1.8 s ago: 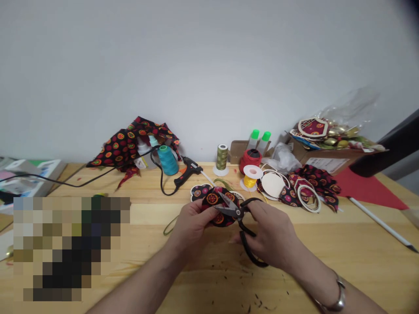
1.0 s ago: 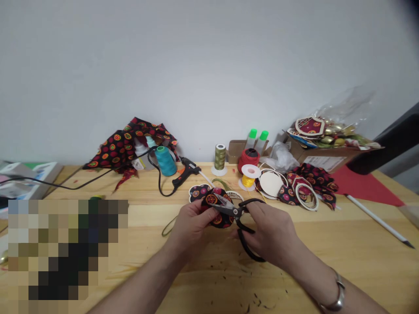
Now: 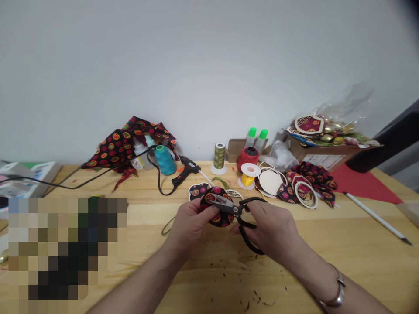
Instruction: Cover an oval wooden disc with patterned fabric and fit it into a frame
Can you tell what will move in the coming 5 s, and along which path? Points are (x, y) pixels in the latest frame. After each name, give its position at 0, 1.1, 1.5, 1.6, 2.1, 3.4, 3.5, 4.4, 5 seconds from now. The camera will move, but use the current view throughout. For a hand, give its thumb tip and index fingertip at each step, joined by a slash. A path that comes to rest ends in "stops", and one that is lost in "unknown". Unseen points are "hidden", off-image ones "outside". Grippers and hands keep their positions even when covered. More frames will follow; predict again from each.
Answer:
black-handled scissors: (241, 215) (263, 201) (259, 205) (259, 205) (258, 206) (243, 209) (252, 211) (307, 238) (307, 238)
round piece of black patterned fabric: (218, 207) (224, 212) (223, 210) (224, 210) (223, 209) (224, 240) (223, 241) (219, 241) (223, 246)
round wooden ring frame: (306, 194) (306, 194) (306, 194) (306, 194) (306, 194) (306, 194) (306, 194) (306, 192) (318, 192)
thin octagonal wooden frame: (302, 189) (302, 189) (302, 189) (302, 189) (302, 189) (302, 189) (302, 189) (303, 188) (315, 193)
left hand: (221, 205)/(223, 199) (227, 207)/(232, 206) (231, 214)/(232, 208) (233, 218)/(233, 211) (231, 219)/(233, 210) (225, 219)/(233, 222) (222, 220)/(227, 229) (220, 217)/(222, 225) (224, 221)/(227, 232)
right hand: (236, 223)/(246, 214) (240, 210)/(248, 208) (237, 215)/(245, 212) (238, 215)/(246, 212) (238, 217)/(245, 212) (239, 216)/(246, 213) (251, 219)/(257, 216) (306, 201)/(308, 205) (308, 199)/(308, 205)

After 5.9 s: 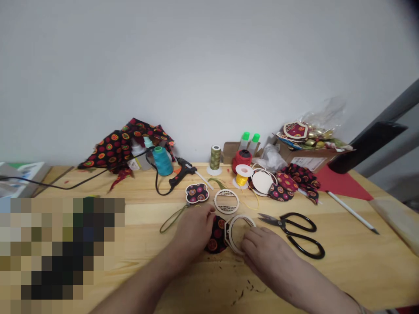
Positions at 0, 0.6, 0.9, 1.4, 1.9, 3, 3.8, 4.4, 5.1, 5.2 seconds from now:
round wooden ring frame: (242, 235) (240, 235) (239, 235) (243, 234) (287, 178) (283, 180) stops
thin octagonal wooden frame: (238, 235) (238, 236) (238, 236) (238, 236) (238, 236) (243, 232) (238, 210) (234, 235) (234, 224) (234, 229)
left hand: (213, 213)/(216, 220) (215, 213)/(217, 219) (215, 213)/(218, 217) (214, 214)/(217, 218) (214, 214)/(217, 217) (224, 218)/(233, 212) (229, 214)/(228, 225) (229, 211)/(230, 220) (224, 207)/(224, 213) (225, 208)/(228, 210)
right hand: (251, 250)/(247, 256) (257, 219)/(255, 225) (250, 230)/(252, 230) (250, 224)/(251, 230) (293, 177)/(294, 183) (237, 217)/(236, 222) (247, 194)/(248, 204) (234, 212)/(239, 223) (240, 201)/(240, 209) (238, 205)/(239, 212)

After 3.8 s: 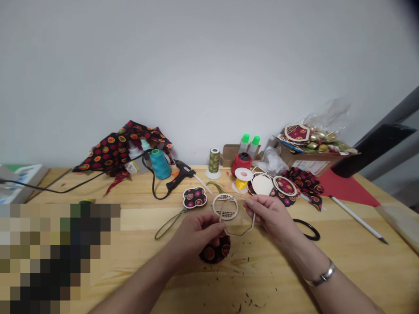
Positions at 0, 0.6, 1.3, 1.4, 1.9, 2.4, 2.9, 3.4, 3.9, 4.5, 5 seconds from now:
thin octagonal wooden frame: (237, 216) (232, 244) (232, 231) (232, 237) (230, 244) (230, 241) stops
left hand: (227, 221)/(225, 232) (226, 219)/(228, 228) (222, 213)/(222, 220) (223, 215)/(226, 217) (226, 225)/(230, 229) (226, 221)/(228, 226) (224, 220)/(228, 218) (224, 221)/(229, 217) (225, 222)/(230, 221) stops
right hand: (246, 200)/(247, 210) (233, 219)/(238, 230) (238, 208)/(239, 215) (236, 211)/(238, 219) (233, 222)/(235, 230) (233, 220)/(232, 226) (235, 220)/(236, 225) stops

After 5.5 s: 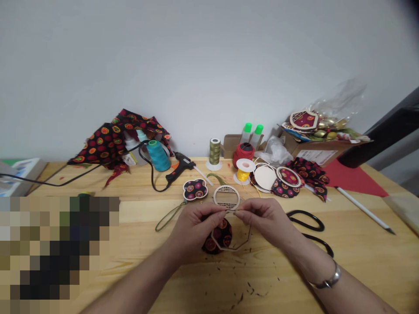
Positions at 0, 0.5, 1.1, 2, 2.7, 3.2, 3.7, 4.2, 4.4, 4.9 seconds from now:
round piece of black patterned fabric: (216, 235) (216, 235) (216, 235) (216, 235) (216, 235) (216, 235) (215, 234) (217, 235) (223, 228) (222, 235)
thin octagonal wooden frame: (231, 230) (231, 230) (231, 231) (233, 237) (232, 234) (247, 210) (262, 199) stops
left hand: (226, 214)/(231, 214) (225, 215)/(231, 213) (226, 217)/(233, 219) (227, 220)/(231, 230) (227, 216)/(231, 218) (215, 199)/(218, 196) (213, 213)/(218, 211) (208, 217)/(211, 224) (213, 216)/(215, 222) (214, 220)/(224, 223)
right hand: (236, 214)/(236, 220) (236, 214)/(238, 220) (236, 215)/(237, 223) (236, 218)/(240, 228) (235, 216)/(234, 222) (249, 194)/(250, 202) (269, 186)/(269, 188) (282, 178)/(281, 181) (275, 179)/(275, 171) (263, 179)/(265, 172)

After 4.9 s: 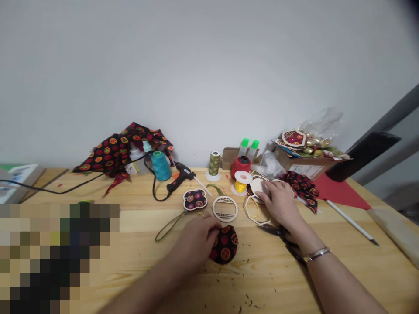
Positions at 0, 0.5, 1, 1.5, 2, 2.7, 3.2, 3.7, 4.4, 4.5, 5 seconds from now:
round piece of black patterned fabric: (222, 244) (224, 243) (223, 241) (224, 237) (225, 267) (196, 290) (193, 262) (207, 262) stops
plain pale wooden disc: (261, 188) (259, 187) (260, 188) (266, 178) (249, 221) (245, 274) (225, 266) (238, 246) (221, 259) (223, 259) (226, 265)
left hand: (214, 230)/(223, 233) (215, 232)/(218, 238) (214, 232)/(216, 237) (213, 229)/(217, 234) (215, 251)/(216, 263) (184, 276)/(187, 280) (186, 256)/(185, 260) (199, 253)/(193, 230) (219, 257)/(208, 231) (221, 259)/(210, 231) (226, 266)/(213, 237)
right hand: (260, 190)/(261, 183) (259, 188)/(260, 181) (261, 179)/(265, 181) (269, 168)/(268, 167) (261, 218)/(262, 217) (254, 255)/(250, 252) (236, 253)/(231, 248) (255, 246)/(253, 248) (251, 258)/(242, 262) (245, 260)/(238, 265) (246, 264)/(246, 283)

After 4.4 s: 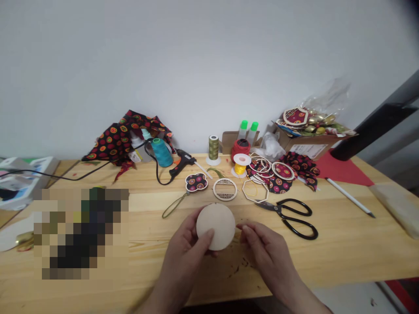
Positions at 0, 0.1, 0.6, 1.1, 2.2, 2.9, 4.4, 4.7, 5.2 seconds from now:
black-handled scissors: (285, 213) (285, 213) (285, 213) (285, 213) (285, 213) (285, 213) (285, 213) (289, 217) (295, 244)
plain pale wooden disc: (216, 227) (217, 227) (220, 233) (219, 233) (224, 241) (225, 242) (220, 239) (216, 229) (213, 223)
left hand: (216, 227)/(208, 208) (218, 229)/(209, 208) (223, 235)/(212, 213) (220, 234)/(215, 215) (227, 241)/(215, 218) (226, 237)/(229, 229) (225, 238)/(226, 230) (220, 228)/(221, 218) (217, 225)/(217, 214)
right hand: (246, 229)/(238, 232) (241, 230)/(234, 235) (242, 233)/(242, 249) (248, 227)/(245, 239) (238, 222)/(237, 232) (242, 220)/(243, 230) (274, 219)/(265, 217) (300, 225)/(287, 210) (297, 259)/(288, 242)

